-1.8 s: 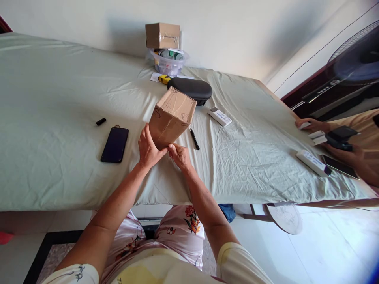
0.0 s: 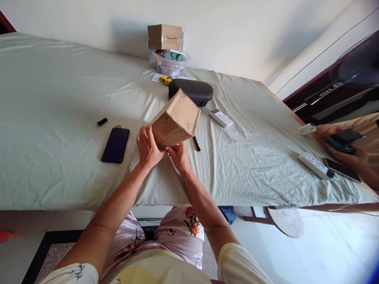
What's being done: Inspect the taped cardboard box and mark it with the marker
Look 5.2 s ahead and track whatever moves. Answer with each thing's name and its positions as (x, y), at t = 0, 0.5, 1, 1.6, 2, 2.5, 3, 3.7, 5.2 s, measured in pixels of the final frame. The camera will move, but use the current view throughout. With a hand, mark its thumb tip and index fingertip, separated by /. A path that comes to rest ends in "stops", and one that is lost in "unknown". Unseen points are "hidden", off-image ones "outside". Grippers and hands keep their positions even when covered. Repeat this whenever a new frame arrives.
taped cardboard box with scribbles: (176, 119) (179, 125) (184, 133) (182, 120) (165, 118) (165, 121) (167, 126) stops
left hand: (171, 146)/(149, 124) (168, 148)/(154, 124) (165, 151)/(160, 126) (169, 155)/(150, 120) (155, 138)/(149, 120) (160, 140)/(145, 119) (165, 140)/(157, 130) (156, 136)/(153, 127) (161, 139)/(155, 127)
right hand: (164, 146)/(171, 140) (193, 146)/(188, 144) (216, 135)/(203, 129) (203, 135)/(196, 137) (193, 135)/(188, 133) (186, 137)/(184, 134) (169, 141)/(185, 131) (182, 138)/(182, 131) (171, 139)/(181, 131)

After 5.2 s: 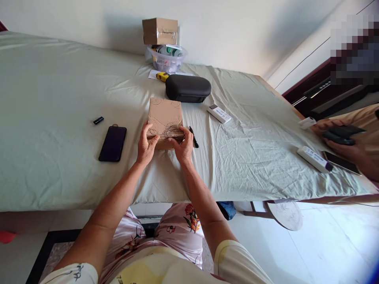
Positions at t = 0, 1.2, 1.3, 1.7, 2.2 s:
black marker: (194, 138) (189, 138) (191, 138) (189, 143) (177, 146)
left hand: (159, 136)/(152, 125) (154, 133)/(146, 122) stops
right hand: (169, 136)/(178, 128) (181, 138)/(183, 134) (180, 137)/(188, 129) (193, 146)/(187, 138) (170, 144)/(169, 145)

